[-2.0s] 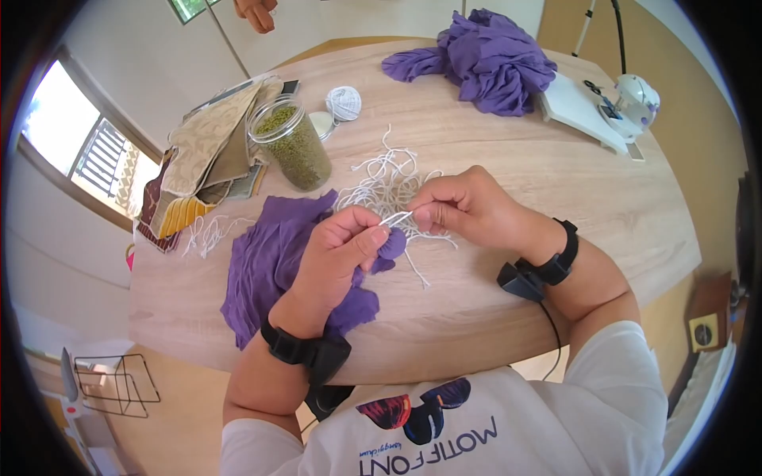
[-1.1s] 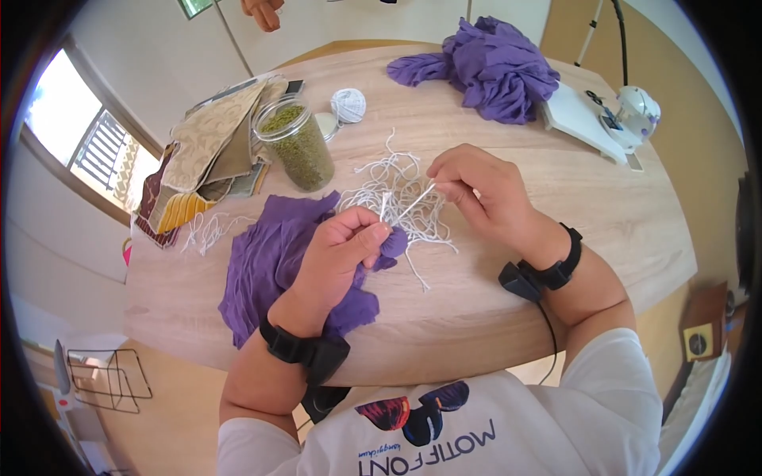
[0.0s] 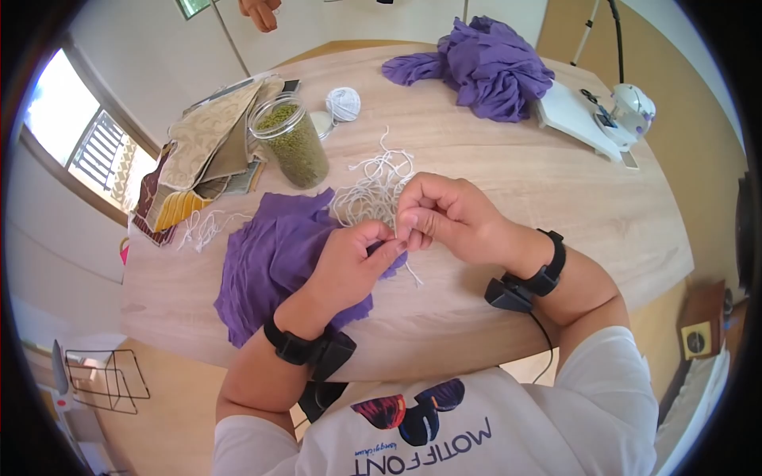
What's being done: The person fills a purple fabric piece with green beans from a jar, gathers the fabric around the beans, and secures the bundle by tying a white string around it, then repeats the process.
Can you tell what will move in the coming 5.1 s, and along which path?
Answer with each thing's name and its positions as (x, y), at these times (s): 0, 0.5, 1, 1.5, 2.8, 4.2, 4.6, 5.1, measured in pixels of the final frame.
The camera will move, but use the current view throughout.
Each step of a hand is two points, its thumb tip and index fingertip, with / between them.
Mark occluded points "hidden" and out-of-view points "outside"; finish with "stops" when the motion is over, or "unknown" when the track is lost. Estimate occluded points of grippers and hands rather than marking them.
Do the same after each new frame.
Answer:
small purple fabric bundle: (394, 261) (393, 260) (391, 262) (387, 258) (382, 250) (391, 260) (383, 257) (379, 253)
short white string: (395, 233) (399, 235) (400, 232) (400, 231) (392, 222) (401, 236) (382, 229) (382, 224)
left hand: (399, 244)/(397, 248) (400, 249)/(391, 250) (399, 251)/(390, 252) (398, 247)/(390, 248) (367, 228)/(368, 235) (397, 246)/(390, 245) (387, 237)/(387, 242) (371, 220)/(381, 231)
right hand: (408, 216)/(405, 218) (410, 240)/(397, 231) (412, 235)/(402, 231) (421, 223)/(416, 220) (414, 236)/(396, 209) (405, 241)/(409, 233) (400, 246)/(399, 238) (402, 237)/(404, 224)

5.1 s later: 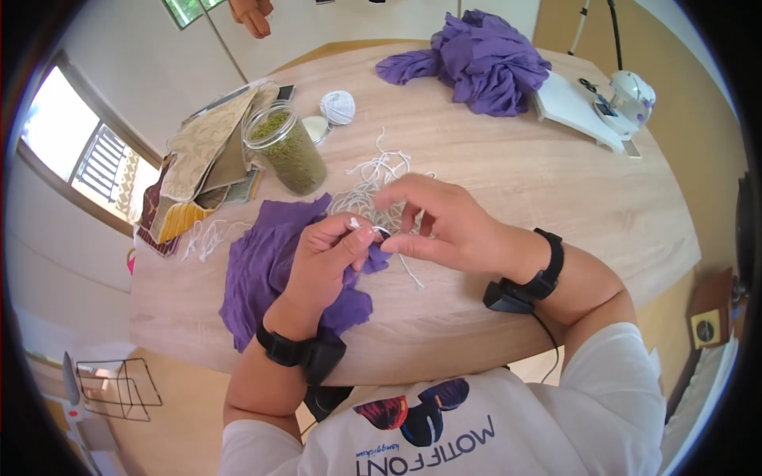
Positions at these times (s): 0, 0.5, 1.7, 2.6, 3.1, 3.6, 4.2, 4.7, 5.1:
small purple fabric bundle: (374, 258) (374, 261) (364, 260) (402, 270) (406, 277) (401, 277) stops
short white string: (375, 230) (378, 239) (389, 249) (400, 267) (405, 274) (403, 266) (407, 268) (402, 264) (398, 256)
left hand: (365, 226)/(375, 236) (372, 239)/(375, 237) (382, 252)/(383, 243) (388, 267)/(390, 262) (394, 270)/(385, 270) (395, 273)/(388, 267) (398, 274)/(387, 269) (395, 269)/(386, 263) (393, 261)/(390, 256)
right hand: (395, 242)/(397, 229) (396, 251)/(397, 236) (402, 251)/(408, 242) (408, 260)/(400, 259) (415, 271)/(413, 266) (417, 264)/(417, 259) (418, 268)/(414, 262) (412, 270)/(409, 265) (402, 254)/(401, 252)

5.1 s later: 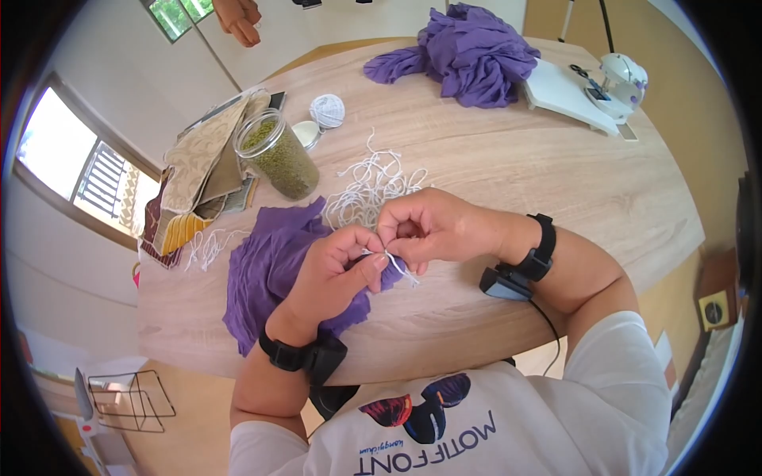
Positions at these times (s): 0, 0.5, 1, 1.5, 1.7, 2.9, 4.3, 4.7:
small purple fabric bundle: (391, 273) (381, 265) (379, 264) (380, 269) (380, 271) (379, 261) (402, 275) (402, 282)
short white string: (388, 255) (379, 245) (378, 241) (379, 250) (379, 253) (376, 250) (399, 268) (404, 278)
left hand: (384, 260)/(380, 255) (370, 244)/(375, 246) (370, 241)/(373, 245) (372, 250)/(374, 250) (375, 253)/(375, 255) (370, 256)/(366, 249) (388, 279)/(389, 276) (391, 281)/(389, 275)
right hand: (392, 252)/(391, 251) (387, 247)/(389, 242) (384, 247)/(378, 240) (382, 249)/(380, 248) (383, 252)/(382, 251) (389, 253)/(389, 249) (409, 270)/(407, 265) (414, 276)/(413, 268)

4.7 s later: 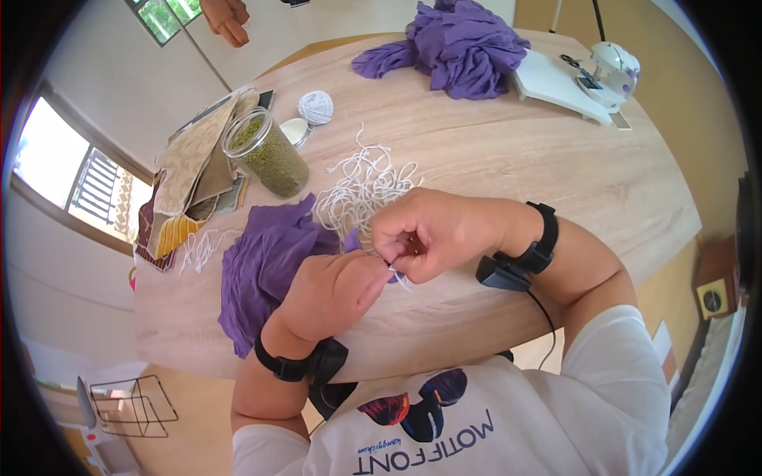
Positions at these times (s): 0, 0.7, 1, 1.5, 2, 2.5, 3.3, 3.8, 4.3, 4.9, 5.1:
small purple fabric bundle: (393, 276) (386, 253) (376, 238) (367, 207) (353, 206) (365, 227) (355, 202) (368, 207) (368, 220) stops
short white string: (394, 273) (377, 248) (373, 237) (372, 220) (358, 228) (364, 252) (351, 222) (362, 228) (356, 224) (364, 220) (359, 225)
left hand: (382, 276)/(379, 270) (372, 259)/(362, 253) (361, 248)/(354, 246) (347, 232)/(340, 233) (327, 218)/(329, 224) (344, 221)/(339, 232) (370, 235)/(370, 210) (371, 239)/(374, 218) (351, 228)/(373, 217) (379, 243)/(379, 230) (374, 239)/(379, 234)
right hand: (405, 270)/(403, 262) (394, 243)/(400, 240) (394, 232)/(405, 226) (392, 221)/(402, 214) (375, 234)/(388, 228) (392, 265)/(405, 255) (366, 219)/(384, 233) (364, 215)/(367, 212) (373, 224)/(349, 200) (378, 223)/(374, 215) (378, 237)/(369, 218)

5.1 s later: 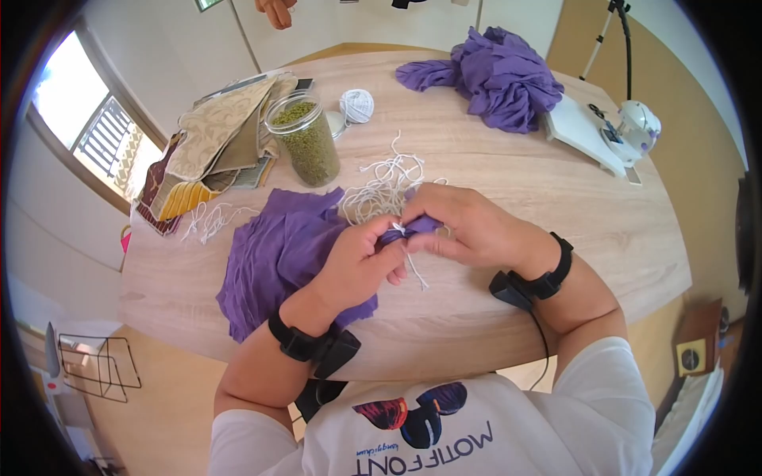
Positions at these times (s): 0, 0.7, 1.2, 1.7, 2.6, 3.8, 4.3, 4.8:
small purple fabric bundle: (408, 230) (405, 216) (399, 225) (407, 205) (406, 217) (409, 225) (538, 142) (540, 147)
short white string: (399, 227) (399, 224) (404, 224) (408, 217) (406, 237) (393, 237) (532, 154) (532, 158)
left hand: (409, 243)/(412, 240) (408, 237)/(413, 237) (403, 243)/(395, 210) (394, 241)/(396, 239) (380, 214)/(381, 223) (405, 251)/(397, 212) (392, 238)/(394, 226) (357, 210)/(362, 203)
right hand: (417, 242)/(413, 222) (435, 235)/(441, 227) (414, 230)/(423, 219) (424, 217)/(422, 207) (427, 241)/(448, 242) (433, 229)/(416, 216) (541, 138)/(539, 134) (564, 95)/(570, 83)

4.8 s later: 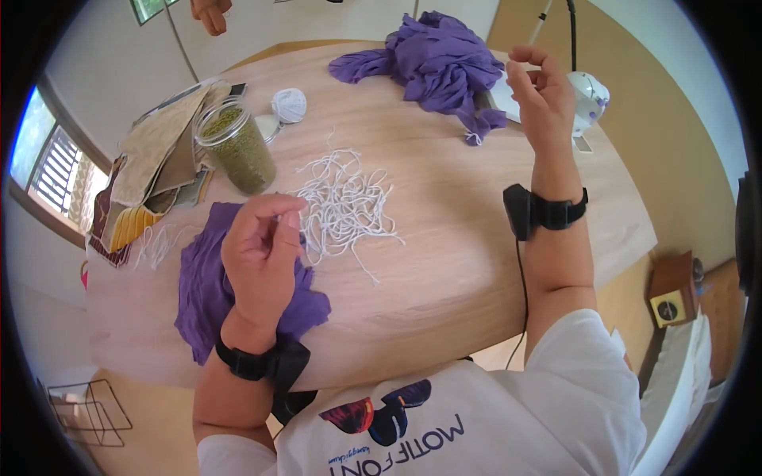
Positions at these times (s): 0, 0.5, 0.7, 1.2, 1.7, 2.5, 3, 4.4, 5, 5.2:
small purple fabric bundle: (481, 125) (476, 128) (484, 132) (349, 214) (347, 221) (341, 220) (329, 239) hidden (387, 177) (387, 177)
short white string: (474, 137) (470, 136) (478, 139) (348, 229) (339, 233) (321, 240) (326, 259) hidden (394, 180) hidden
flat purple fabric piece: (212, 274) (212, 274) (212, 274) (212, 274) (212, 274) (212, 274) (212, 274) (212, 274) (201, 311) (162, 316)
left hand: (291, 215)/(295, 207) (234, 213)/(238, 202) (250, 212)/(253, 203) (350, 258)/(350, 223) (343, 247)/(350, 231) (338, 246)/(346, 254) (318, 244)/(341, 253) (97, 258)/(115, 238) (104, 224)/(120, 213) (138, 196)/(168, 189)
right hand: (503, 69)/(510, 56) (473, 122)/(486, 110) (480, 136)/(486, 129) (353, 221)/(339, 210) (337, 222)/(325, 210) (330, 219)/(321, 210) (323, 233)/(313, 231) (340, 185)/(343, 173) (255, 235)/(251, 228) (238, 204)/(230, 206)

